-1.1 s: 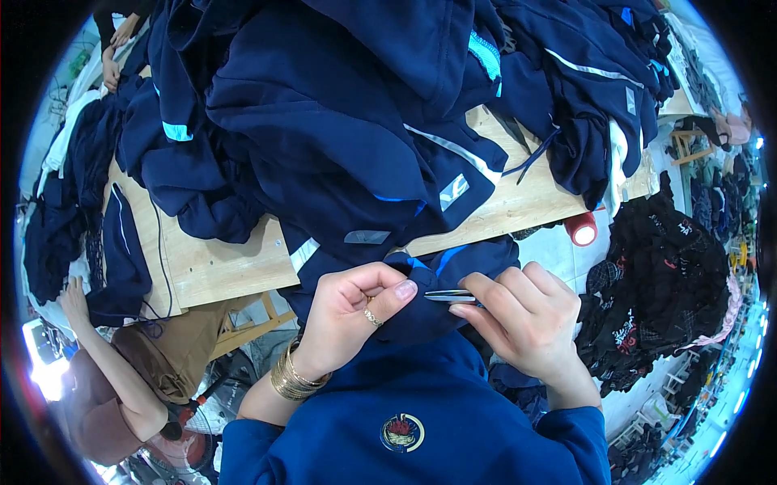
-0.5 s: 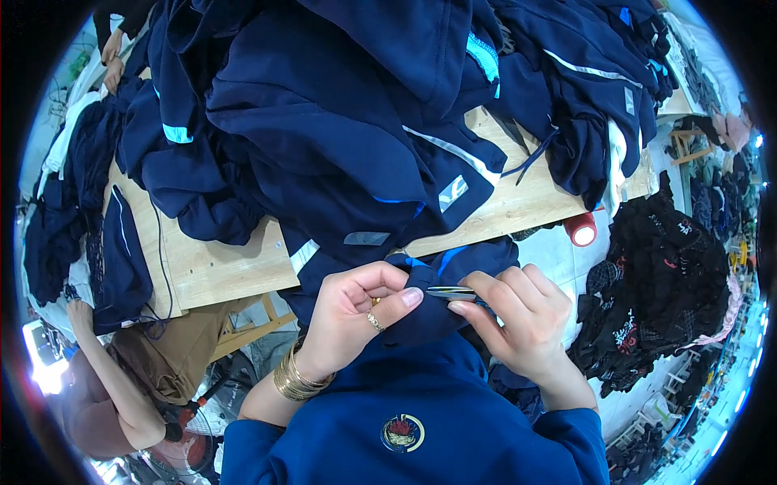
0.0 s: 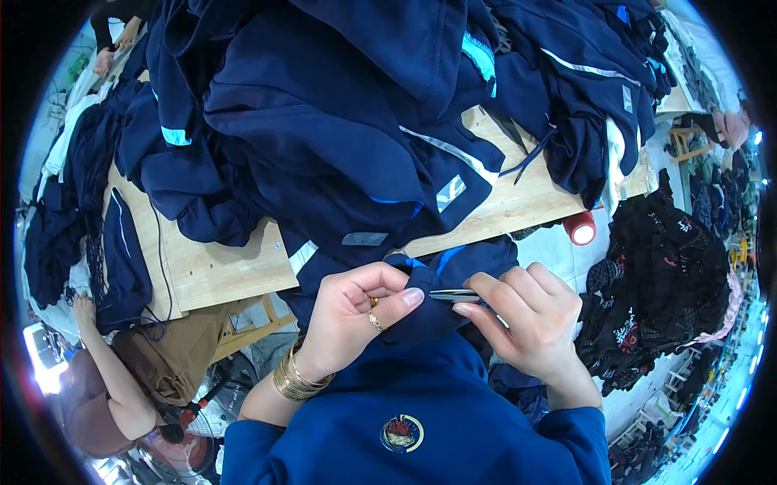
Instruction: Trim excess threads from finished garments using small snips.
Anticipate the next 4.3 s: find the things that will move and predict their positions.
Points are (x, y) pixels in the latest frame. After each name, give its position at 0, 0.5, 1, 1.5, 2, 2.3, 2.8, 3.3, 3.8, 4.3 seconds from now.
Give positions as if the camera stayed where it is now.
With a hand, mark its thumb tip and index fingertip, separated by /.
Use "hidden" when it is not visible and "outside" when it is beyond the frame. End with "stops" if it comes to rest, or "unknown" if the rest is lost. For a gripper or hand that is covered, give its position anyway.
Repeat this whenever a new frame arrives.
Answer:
right hand: (469, 304)/(482, 288) (472, 304)/(487, 289) (466, 303)/(478, 285) (462, 308)/(476, 288) (474, 306)/(491, 288) (471, 311)/(488, 294) (473, 312)/(488, 297) (465, 307)/(481, 294) (451, 316)/(458, 297) (458, 312)/(474, 295)

